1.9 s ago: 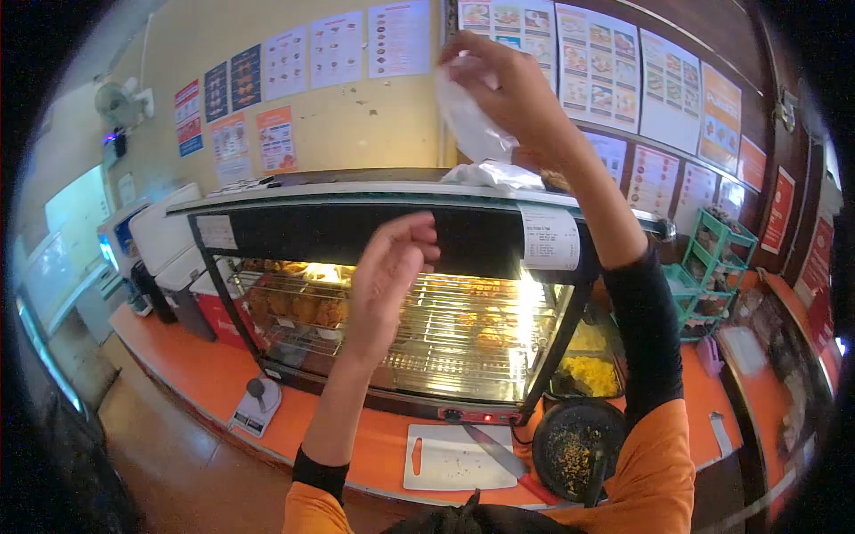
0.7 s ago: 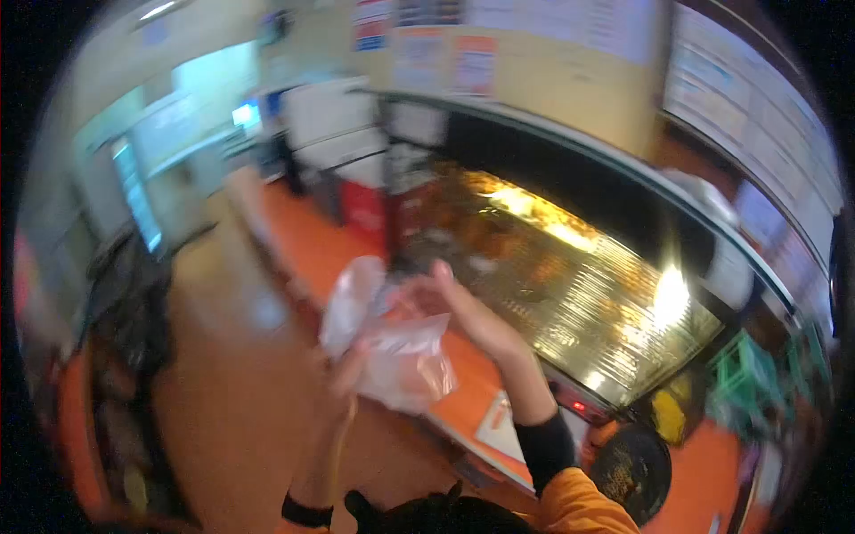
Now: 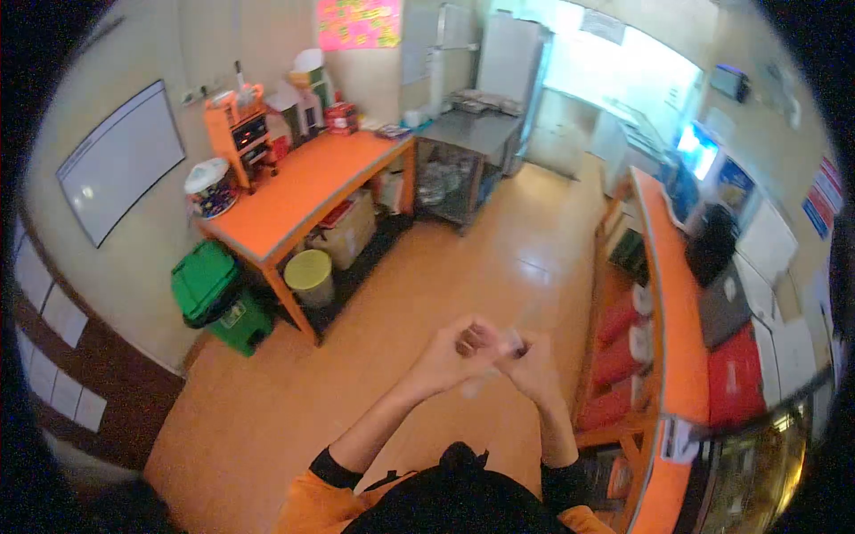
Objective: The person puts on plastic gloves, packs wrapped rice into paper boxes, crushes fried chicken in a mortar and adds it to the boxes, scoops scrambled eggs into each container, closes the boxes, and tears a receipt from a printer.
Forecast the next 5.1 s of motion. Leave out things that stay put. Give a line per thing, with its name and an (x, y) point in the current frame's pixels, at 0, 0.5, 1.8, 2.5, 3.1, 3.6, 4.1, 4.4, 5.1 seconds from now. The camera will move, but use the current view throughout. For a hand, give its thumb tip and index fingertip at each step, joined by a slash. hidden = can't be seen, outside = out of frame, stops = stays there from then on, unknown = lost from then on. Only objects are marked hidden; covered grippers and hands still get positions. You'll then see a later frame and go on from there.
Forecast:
clear plastic glove: (492, 351) (416, 185) hidden hidden hidden hidden hidden hidden hidden
red and green paper box: hidden (317, 85) (283, 93) (295, 74) (381, 74) (525, 151) (624, 203) (672, 239) (697, 331)
red and green paper box: hidden hidden hidden (291, 97) (378, 103) (507, 179) (604, 233) (652, 252) (686, 311)
left hand: (493, 356)/(482, 327) (396, 190)/(401, 178) (334, 122)/(328, 117) (301, 86)/(285, 74) (383, 99)/(384, 81) (500, 166)/(513, 151) (587, 208)/(595, 225) (646, 227)/(648, 244) (681, 302)/(683, 299)
right hand: (486, 353)/(497, 352) (423, 181)/(426, 178) (274, 103)/(276, 103) (310, 97)/(305, 94) (386, 84)/(388, 83) (535, 159)/(541, 164) (628, 202)/(632, 208) (670, 232)/(674, 238) (702, 321)/(703, 326)

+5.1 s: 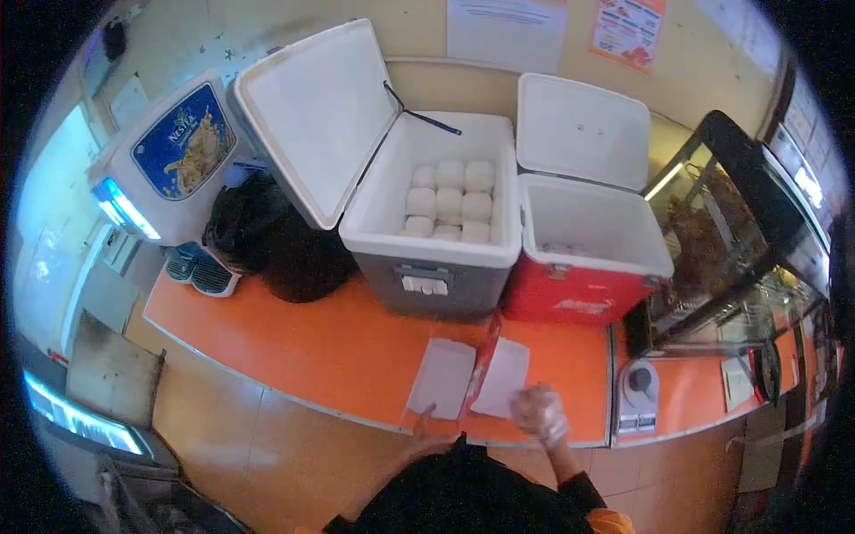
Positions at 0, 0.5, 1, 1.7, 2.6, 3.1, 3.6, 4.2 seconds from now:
red and green paper box: (500, 378) (500, 378) (500, 378) (500, 378) (500, 378) (500, 378) (500, 378) (504, 357)
wrapped rice ball: (418, 227) (418, 227) (409, 211) (409, 189) (344, 274) (352, 290) (356, 282) hidden
left hand: (460, 435)/(438, 408) (401, 267)/(396, 258) (406, 267)/(406, 265) (370, 276)/(360, 259) (368, 270)/(322, 254) (336, 288)/(315, 279) (313, 278)/(347, 265) (475, 355)/(471, 328)
right hand: (515, 400)/(522, 395) (437, 213)/(432, 211) (397, 210)/(401, 218) (402, 188)/(405, 187) (426, 215)/(418, 211) (388, 173)/(380, 169) (404, 233)/(405, 189) (498, 380)/(505, 353)

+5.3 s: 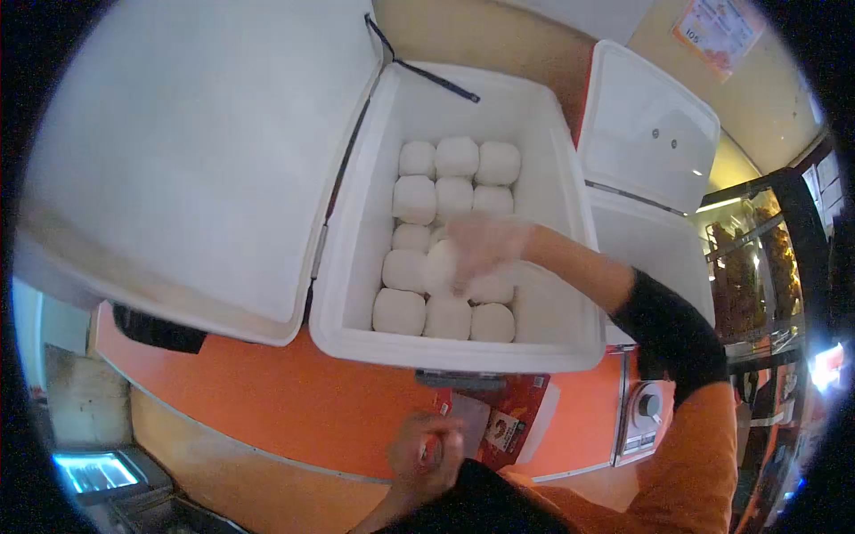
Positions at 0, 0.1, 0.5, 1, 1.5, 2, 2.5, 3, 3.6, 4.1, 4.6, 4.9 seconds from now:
red and green paper box: (524, 419) (524, 419) (524, 419) (524, 419) (510, 399) (595, 463) (671, 500) (710, 454) (746, 442) (758, 377) (763, 365) (762, 365)
red and green paper box: (464, 421) (464, 421) (464, 421) (464, 421) (459, 434) (461, 431) (629, 413) (699, 405) (774, 370) (759, 342) stops
wrapped rice ball: hidden hidden hidden hidden (515, 443) (597, 471) (686, 498) (721, 449) (751, 430) (759, 397) (763, 366) (774, 366)
wrapped rice ball: (445, 266) (459, 281) (526, 449) (470, 498) (447, 450) (440, 445) (611, 428) (694, 402) (769, 370) (756, 341) (759, 345) (777, 350)
left hand: (466, 440)/(457, 418) (462, 441)/(428, 403) (522, 486)/(549, 442) (465, 510)/(497, 497) (448, 460)/(427, 451) (428, 449)/(409, 440) (621, 436)/(612, 419) (699, 410)/(691, 390) (775, 371)/(770, 360) (756, 344)/(753, 331) (756, 347)/(750, 341) (777, 362)/(777, 359)
right hand: (466, 295)/(457, 253) (490, 333)/(480, 263) (620, 479)/(620, 475) (569, 414)/(572, 398) (524, 369)/(518, 356) (638, 462)/(635, 454) (691, 507)/(695, 500) (725, 462)/(724, 459) (755, 450)/(756, 447) (765, 372)/(763, 368) (768, 361)/(766, 357) (776, 370)/(776, 368)

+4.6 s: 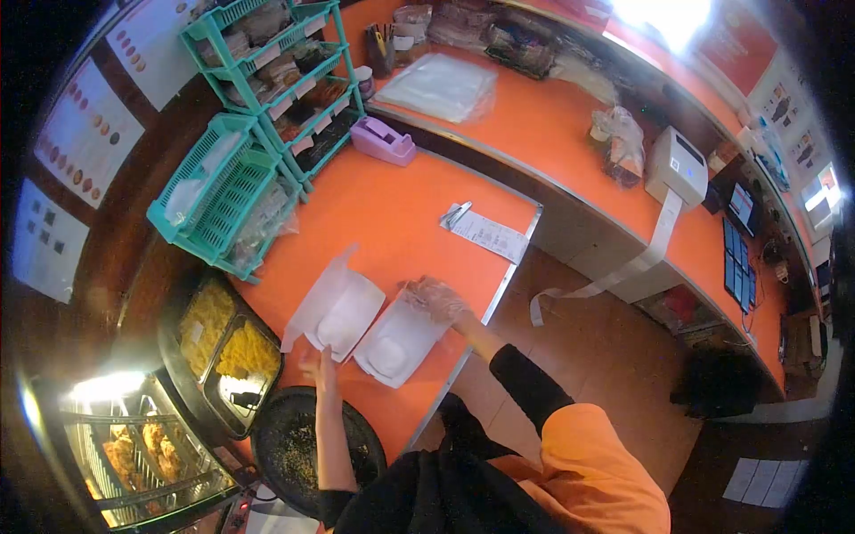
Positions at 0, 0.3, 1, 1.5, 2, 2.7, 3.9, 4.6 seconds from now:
sliding glass warmer door: hidden hidden (166, 514) (171, 530) outside outside outside outside
fried chicken piece: hidden hidden hidden hidden hidden hidden (260, 527) (314, 430)
left hand: (332, 346)/(317, 348) (302, 441)/(290, 438) (191, 529)/(191, 527) outside outside outside outside outside
right hand: (410, 302)/(408, 286) (425, 331)/(425, 320) (346, 498)/(344, 494) (276, 533)/(275, 533) outside (174, 491)/(168, 480) outside/(243, 530) (304, 445)/(299, 429)

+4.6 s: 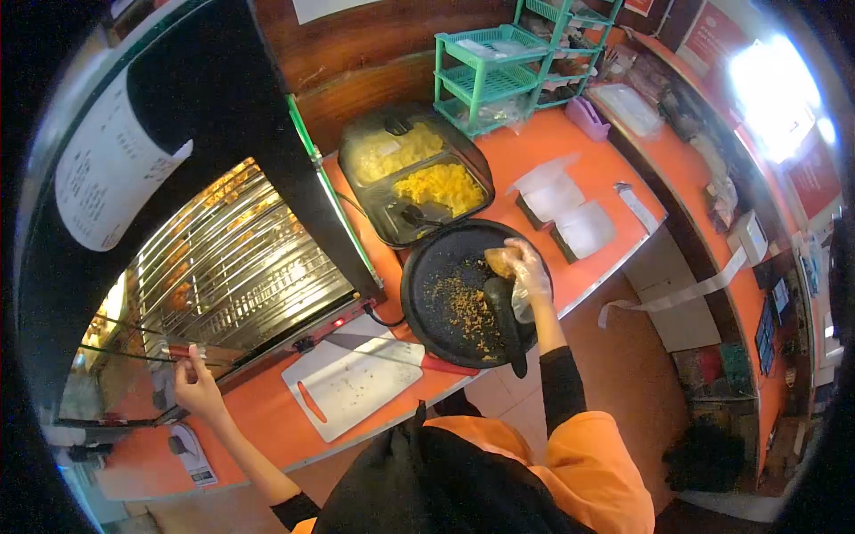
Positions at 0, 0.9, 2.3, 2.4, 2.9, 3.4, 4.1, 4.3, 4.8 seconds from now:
fried chicken piece: (501, 262) (482, 265) stops
black stone pestle: (506, 324) (506, 320) (501, 254) (488, 283) (484, 279) (494, 277) (512, 301) (521, 265) (506, 253)
left hand: (192, 347)/(199, 368) (192, 346)/(201, 364) (238, 413)/(246, 423) (261, 421)/(257, 430) (280, 426)/(263, 438) unknown
right hand: (505, 260)/(508, 245) (501, 288)/(514, 290) (476, 244)/(503, 255) (470, 253)/(495, 260) (455, 262)/(480, 252) (464, 263)/(492, 270) (489, 278)/(516, 292) (495, 242)/(514, 269) (481, 236)/(508, 242)

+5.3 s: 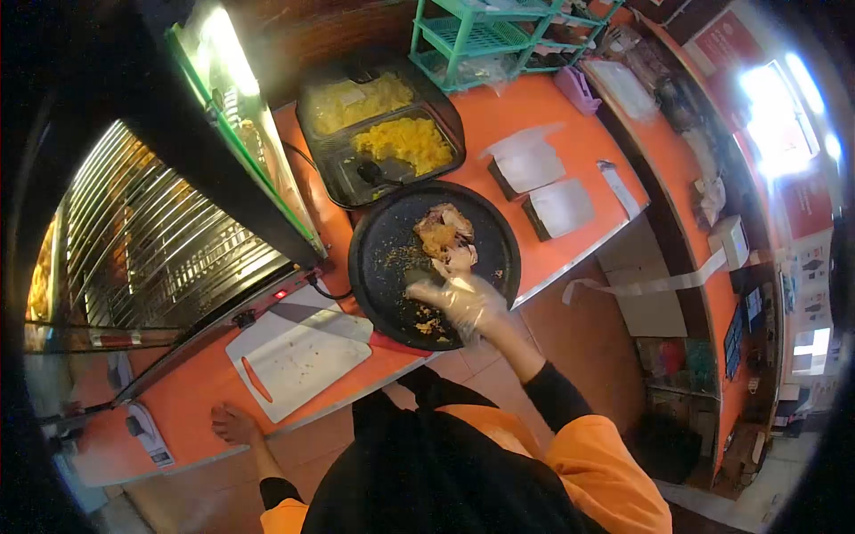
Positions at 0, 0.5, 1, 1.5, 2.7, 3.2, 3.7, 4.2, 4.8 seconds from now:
fried chicken piece: (446, 238) (446, 238) (441, 236) (447, 225) (473, 231) (504, 237) (495, 243) (456, 232) (452, 240)
black stone pestle: (438, 296) (437, 316) (447, 313) stops
left hand: (224, 404)/(210, 414) (227, 404)/(219, 406) (577, 324)/(575, 317) (587, 309)/(582, 301) (584, 349)/(582, 341) (581, 361)/(578, 353) (579, 358)/(575, 348) stops
right hand: (419, 289)/(446, 289) (441, 282)/(450, 285) (440, 225)/(425, 226) (443, 206)/(422, 200) (475, 229)/(457, 219) (499, 224)/(469, 216) (490, 229)/(465, 222) (468, 227)/(443, 214) (455, 239)/(442, 226)

